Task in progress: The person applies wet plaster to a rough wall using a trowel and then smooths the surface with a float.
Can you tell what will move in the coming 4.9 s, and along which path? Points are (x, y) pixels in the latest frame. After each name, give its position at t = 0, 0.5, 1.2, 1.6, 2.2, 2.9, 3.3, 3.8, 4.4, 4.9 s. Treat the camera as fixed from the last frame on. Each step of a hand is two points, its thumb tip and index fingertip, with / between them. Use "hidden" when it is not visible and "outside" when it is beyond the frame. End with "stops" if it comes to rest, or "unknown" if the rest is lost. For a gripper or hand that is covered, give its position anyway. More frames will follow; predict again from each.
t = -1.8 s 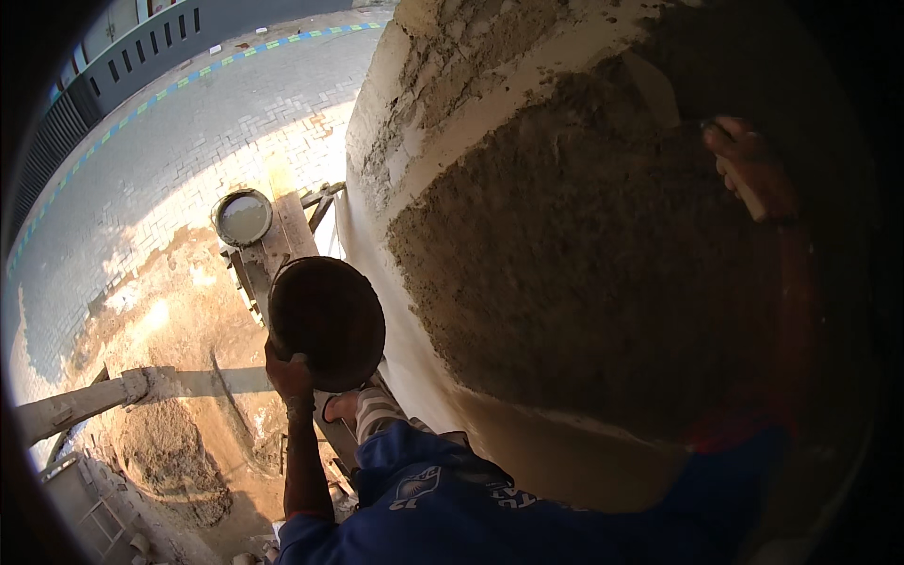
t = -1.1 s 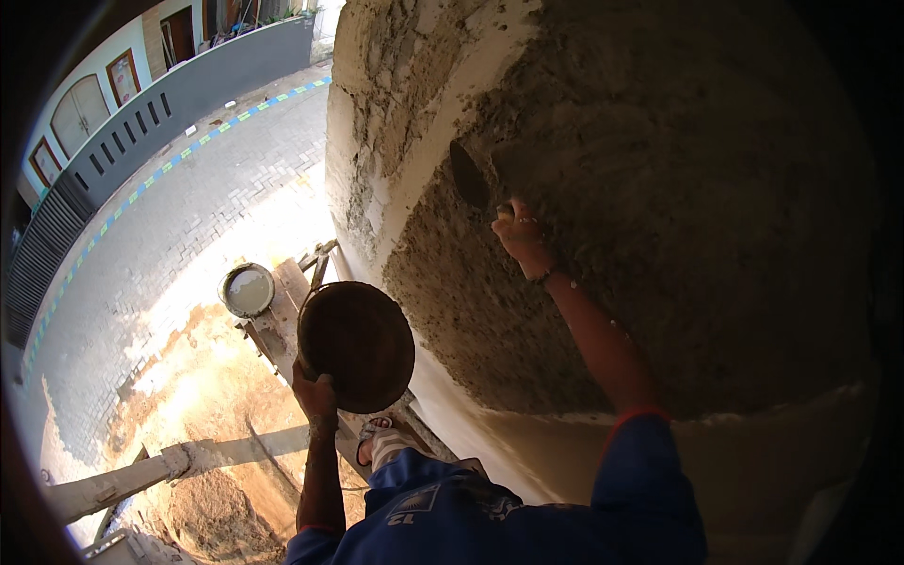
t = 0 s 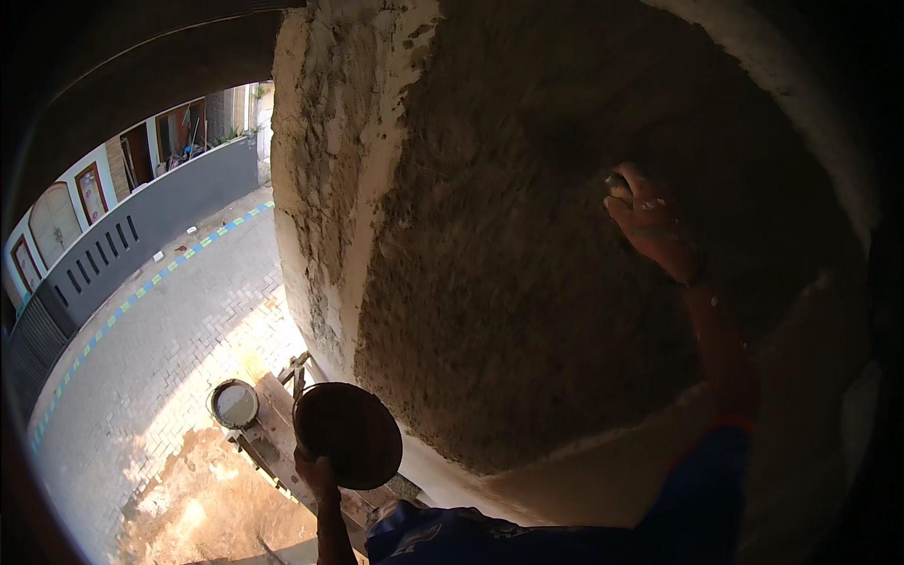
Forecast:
pointed trowel with wooden handle: (576, 161) (379, 210) (547, 349) (519, 461) (515, 414) (556, 358) (624, 341) (603, 356) (560, 381) (560, 359)
dark, nearly empty plaster bucket: (347, 435) (342, 438) (366, 457) (417, 438) (392, 457) (386, 464) (422, 458) (418, 468) (412, 474) (394, 494)
left hand: (324, 457)/(305, 439) (320, 467)/(300, 447) (343, 486)/(323, 465) (391, 477)/(373, 457) (371, 483)/(348, 465) (364, 491)/(342, 473) (398, 486)/(377, 463) (395, 495)/(370, 478) (392, 505)/(370, 490) (375, 535)/(352, 522)
right hand: (608, 198)/(615, 172) (599, 259)/(547, 146) (585, 378)/(583, 351) (552, 485)/(547, 473) (537, 439)/(539, 419) (582, 384)/(576, 376) (654, 366)/(646, 359) (692, 332)/(692, 315) (606, 413)/(606, 382) (600, 384)/(587, 365)

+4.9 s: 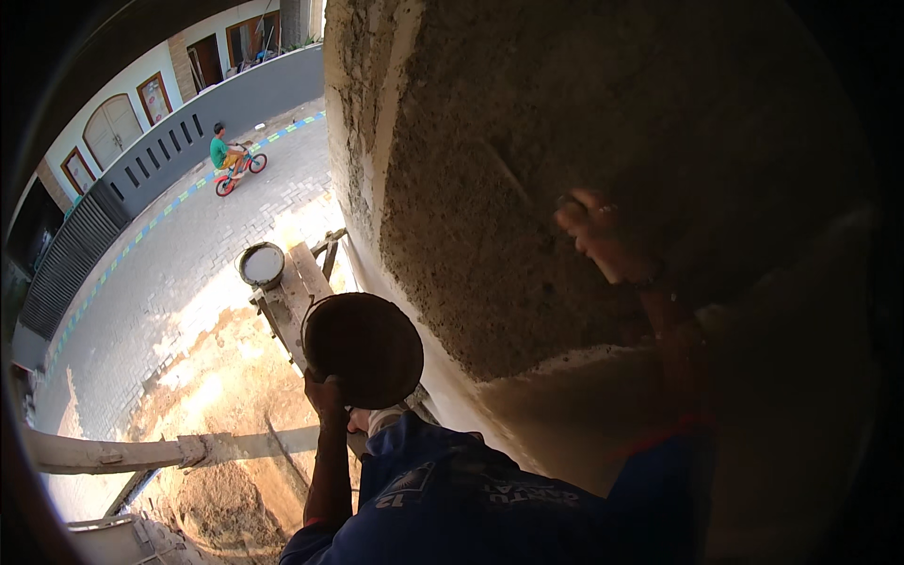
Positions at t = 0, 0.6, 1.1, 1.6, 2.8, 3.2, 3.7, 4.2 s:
pointed trowel with wooden handle: (520, 186) (449, 250) (398, 298) (389, 237) (433, 256) (439, 248) (435, 223) (413, 272)
dark, nearly empty plaster bucket: (363, 350) (370, 324) (367, 260) (386, 237) (416, 225) (410, 214) (406, 189) (393, 220)
left hand: (329, 386)/(314, 368) (343, 363)/(326, 346) (340, 316)/(317, 292) (346, 285)/(331, 264) (353, 251)/(348, 212) (356, 247)/(341, 210) (360, 237)/(348, 180) (341, 241)/(326, 200)
right hand: (563, 226)/(562, 214) (562, 364)/(545, 362) (424, 337)/(412, 329) (371, 284)/(372, 272) (475, 282)/(462, 258) (479, 283)/(466, 259) (464, 255)/(455, 236) (457, 287)/(452, 298)

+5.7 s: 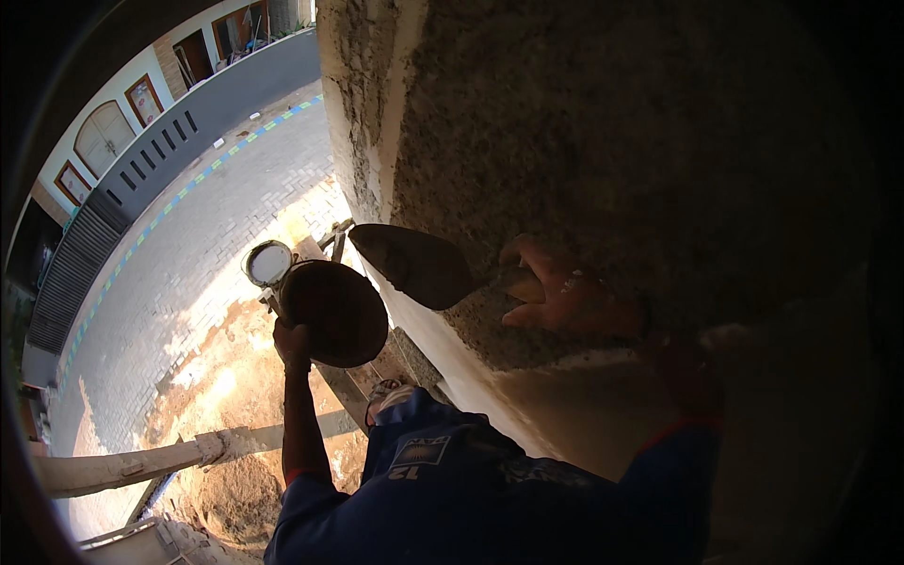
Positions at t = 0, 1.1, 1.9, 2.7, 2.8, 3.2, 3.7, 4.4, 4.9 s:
pointed trowel with wooden handle: (435, 271) (484, 391) (481, 377) (472, 364) (468, 358) (412, 357) (415, 361) (419, 365) (446, 365)
dark, nearly empty plaster bucket: (333, 314) (298, 406) (284, 362) (362, 491) (371, 510) outside (330, 470) outside (374, 548)
left hand: (291, 334)/(282, 321) (274, 408)/(266, 409) (277, 385)/(275, 395) (377, 510)/(381, 513) (383, 525)/(390, 529) outside (352, 489)/(351, 489) outside (351, 462)/(354, 462)
right hand: (492, 316)/(488, 266) (508, 408)/(506, 406) (497, 386)/(501, 389) (475, 369)/(479, 360) (471, 361)/(474, 354) (433, 354)/(435, 346) (472, 367)/(479, 357) (438, 364)/(442, 358) (466, 372)/(471, 362)

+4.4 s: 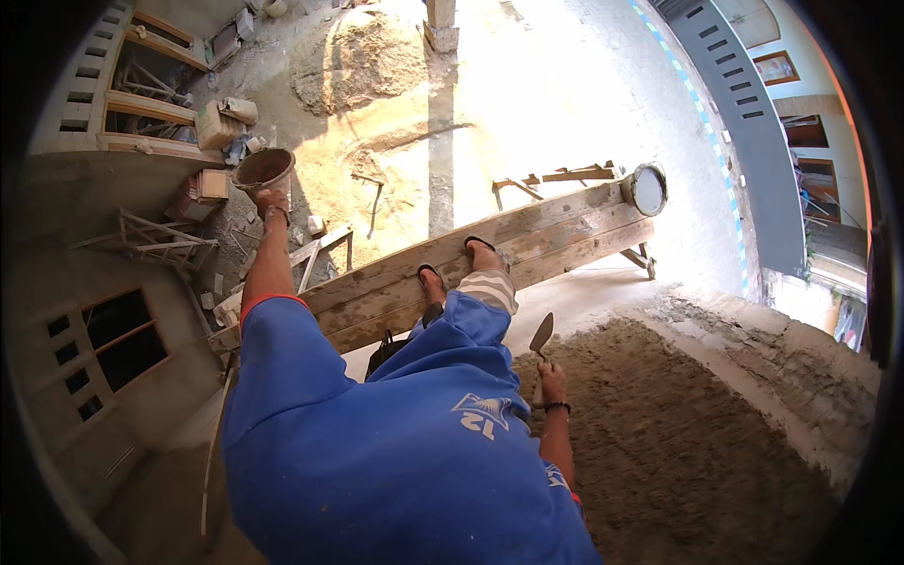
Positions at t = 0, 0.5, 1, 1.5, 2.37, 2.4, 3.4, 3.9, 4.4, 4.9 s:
pointed trowel with wooden handle: (541, 343) (531, 370) (445, 399) (466, 378) (458, 373) (461, 370) (443, 404) (434, 421) (455, 402) (522, 385)
dark, nearly empty plaster bucket: (266, 177) (344, 215) hidden hidden hidden hidden hidden hidden hidden hidden
left hand: (282, 185)/(279, 191) (457, 227)/(452, 229) (548, 229)/(540, 226) (562, 280)/(556, 271) (556, 249)/(551, 244) (557, 248)/(554, 245) (557, 290)/(552, 280) (503, 245)/(497, 240) (516, 244)/(509, 240) (601, 216)/(594, 213)
right hand: (537, 364)/(538, 367) (521, 390)/(523, 393) (443, 397)/(441, 397) (434, 376)/(437, 377) (428, 362)/(436, 364) (431, 360)/(437, 362) (378, 354)/(371, 350) (403, 423)/(408, 423) (420, 404)/(429, 406) (488, 382)/(500, 386)

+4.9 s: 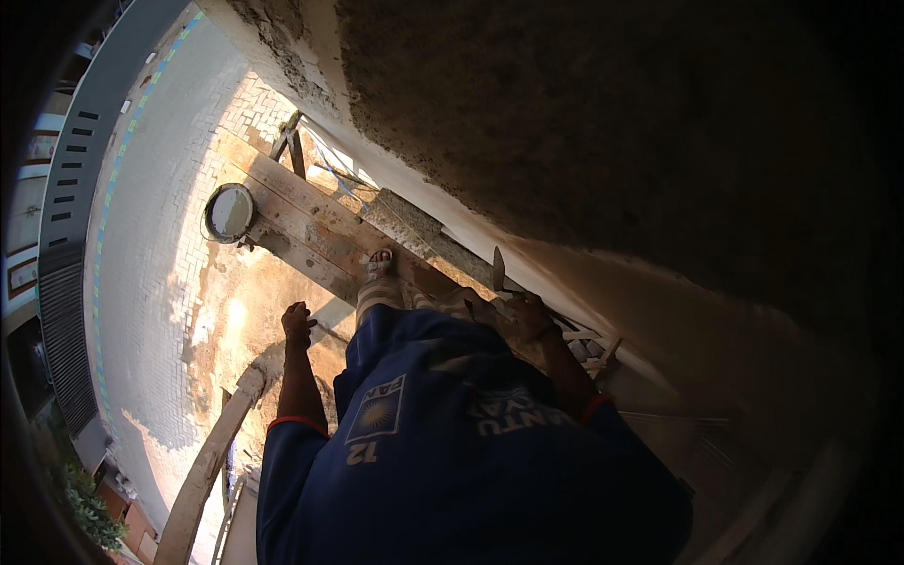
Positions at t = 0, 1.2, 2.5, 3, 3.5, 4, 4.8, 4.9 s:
pointed trowel with wooden handle: (499, 277) (506, 268) (443, 251) (428, 250) (451, 250) (501, 290) (525, 301) (523, 296)
bucket full of wet mortar: (230, 213) (230, 213) (230, 213) (231, 211) (237, 214) (270, 257) (320, 298) (321, 292)
left hand: (301, 303)/(303, 302) (332, 318)/(334, 319) (221, 260)/(216, 270) (216, 224)/(216, 231) (233, 223)/(238, 228) (249, 269)/(256, 278) (304, 304)/(310, 311) (311, 300)/(316, 307)
right hand: (511, 324)/(509, 304) (518, 295)/(522, 295) (453, 256)/(462, 259) (438, 258)/(446, 263) (461, 267)/(468, 274) (518, 309)/(522, 315) (541, 318)/(541, 320) (540, 315)/(540, 318)

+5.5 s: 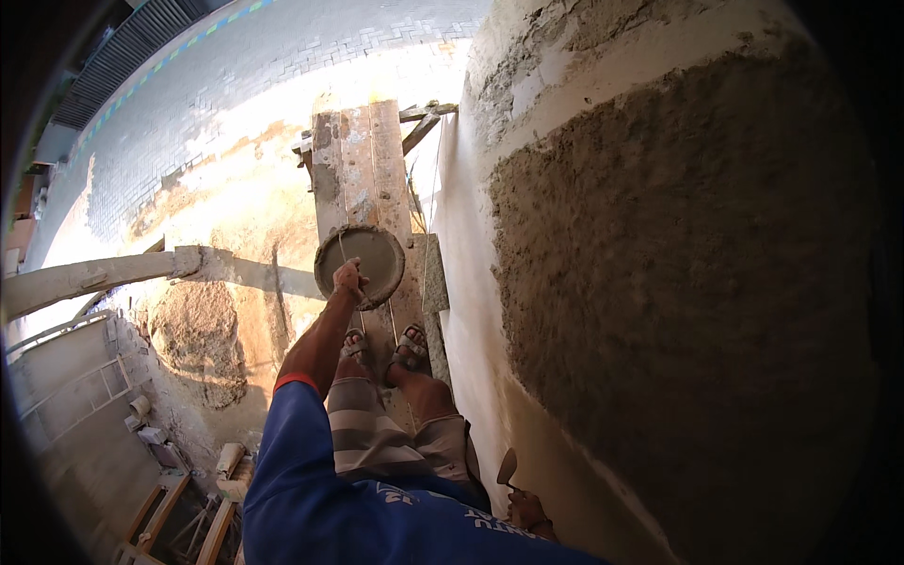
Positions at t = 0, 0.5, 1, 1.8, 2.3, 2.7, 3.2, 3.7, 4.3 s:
pointed trowel with wooden handle: (507, 473) (478, 400) (446, 280) (389, 282) (380, 246) (377, 265) (375, 262) (371, 253) (371, 253)
left hand: (356, 256)/(357, 263) (365, 268)/(367, 276) (328, 297)/(330, 294) (347, 285)/(327, 268) (348, 284)/(333, 261) stops
right hand: (511, 494)/(510, 496) (490, 420)/(493, 422) (455, 313)/(462, 300) (410, 303)/(411, 295) (400, 264)/(400, 262) (401, 271)/(401, 268) (399, 273)/(398, 270) (385, 267)/(387, 266) (390, 271)/(390, 269)

